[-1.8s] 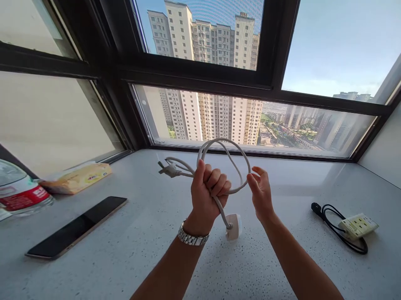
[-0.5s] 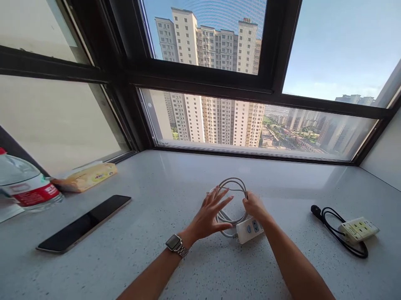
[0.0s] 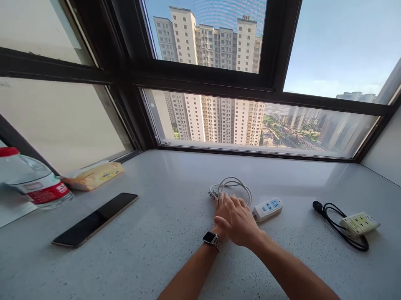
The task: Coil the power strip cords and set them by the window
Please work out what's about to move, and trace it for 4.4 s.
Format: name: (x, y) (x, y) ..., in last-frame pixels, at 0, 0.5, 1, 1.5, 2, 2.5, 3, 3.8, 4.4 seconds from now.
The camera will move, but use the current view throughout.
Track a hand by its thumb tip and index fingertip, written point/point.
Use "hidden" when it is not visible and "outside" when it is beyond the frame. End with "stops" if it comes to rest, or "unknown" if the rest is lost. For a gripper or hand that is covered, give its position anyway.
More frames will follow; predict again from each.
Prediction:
small white power strip with grey cord: (268, 209) (276, 198) (286, 201) (289, 201) (309, 183) (321, 175) (321, 175) (324, 175) (313, 174)
cream power strip with black cord: (360, 224) (360, 224) (360, 224) (360, 224) (360, 224) (360, 224) (360, 224) (355, 211) (325, 218)
left hand: (238, 210)/(238, 199) (228, 204)/(226, 193) (233, 208)/(237, 203) (230, 206)/(233, 207) (236, 207)/(237, 206) (238, 208)/(240, 208) (239, 209)/(241, 209) (240, 210)/(242, 211) (266, 197)/(259, 178)
right hand: (217, 216)/(223, 197) (244, 216)/(244, 212) (234, 228)/(231, 209) (244, 224)/(239, 219) (287, 198)/(284, 196) (307, 203)/(310, 192) (309, 194)/(316, 192) (330, 152)/(341, 163) (292, 146)/(299, 142)

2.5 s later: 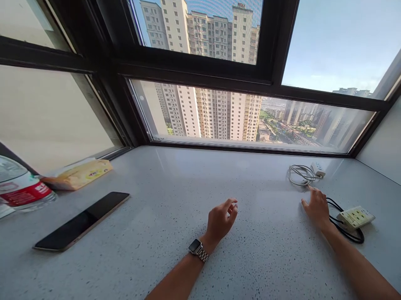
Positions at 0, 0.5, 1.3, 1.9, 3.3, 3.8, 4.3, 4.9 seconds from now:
small white power strip with grey cord: (318, 171) (318, 171) (321, 170) (314, 170) (306, 168) (307, 168) (305, 167) (300, 164)
cream power strip with black cord: (356, 217) (356, 217) (354, 206) (343, 223) (286, 216) (335, 202) (362, 207) (351, 204)
left hand: (236, 205)/(237, 204) (237, 206)/(239, 205) (238, 207)/(240, 207) (265, 194)/(258, 174) (180, 158)/(176, 158) (166, 160)/(163, 157) (160, 161)/(156, 158) (140, 163)/(131, 157)
right hand: (304, 198)/(307, 187) (306, 189)/(312, 186) (327, 148)/(338, 158) (293, 141)/(299, 137) (292, 224)/(292, 213) unknown

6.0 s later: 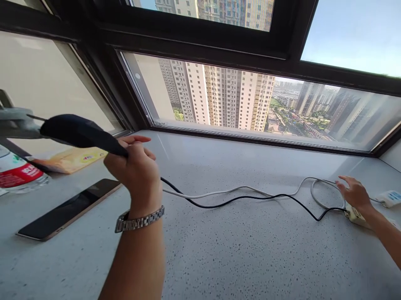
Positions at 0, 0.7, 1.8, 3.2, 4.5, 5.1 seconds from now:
small white power strip with grey cord: (390, 198) (399, 208) outside outside outside outside
cream power strip with black cord: (363, 217) (386, 232) (377, 236) (339, 238) (283, 221) (294, 207)
left hand: (148, 150)/(148, 145) (171, 153)/(163, 150) (228, 154)/(249, 149) (292, 75)/(297, 89) (334, 94)/(326, 153) (266, 155)/(265, 171)
right hand: (336, 181)/(335, 178) (283, 194)/(285, 197) (296, 165)/(296, 175) (199, 242)/(208, 256) (242, 219)/(254, 197) (256, 244)/(262, 261)

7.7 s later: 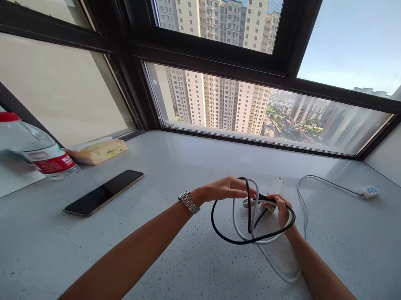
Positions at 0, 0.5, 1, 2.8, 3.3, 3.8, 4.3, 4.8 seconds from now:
small white power strip with grey cord: (368, 193) (367, 192) (369, 192) (263, 192) (252, 169) (247, 171) (247, 205) (246, 202)
left hand: (251, 199)/(258, 200) (244, 189)/(253, 189) (248, 200)/(251, 188) (233, 177)/(224, 180) (244, 177)/(235, 177) (249, 180)/(241, 178) (253, 172)/(241, 176) (213, 183)/(209, 182)
right hand: (275, 194)/(267, 199) (276, 196)/(270, 199) (267, 199)/(259, 201) unknown

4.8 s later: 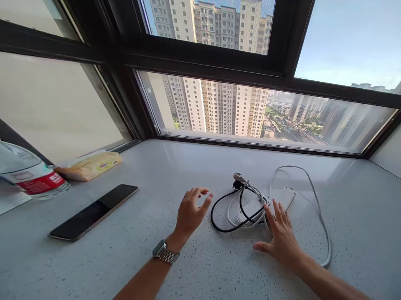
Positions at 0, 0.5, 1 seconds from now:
small white power strip with grey cord: (249, 212) (208, 165) (189, 148)
cream power strip with black cord: (283, 202) (233, 165) (201, 153)
left hand: (212, 193)/(209, 193) (211, 197)/(211, 201) (239, 215)/(237, 223)
right hand: (254, 241)/(264, 205) (213, 176)/(220, 165) (242, 223)/(253, 235)

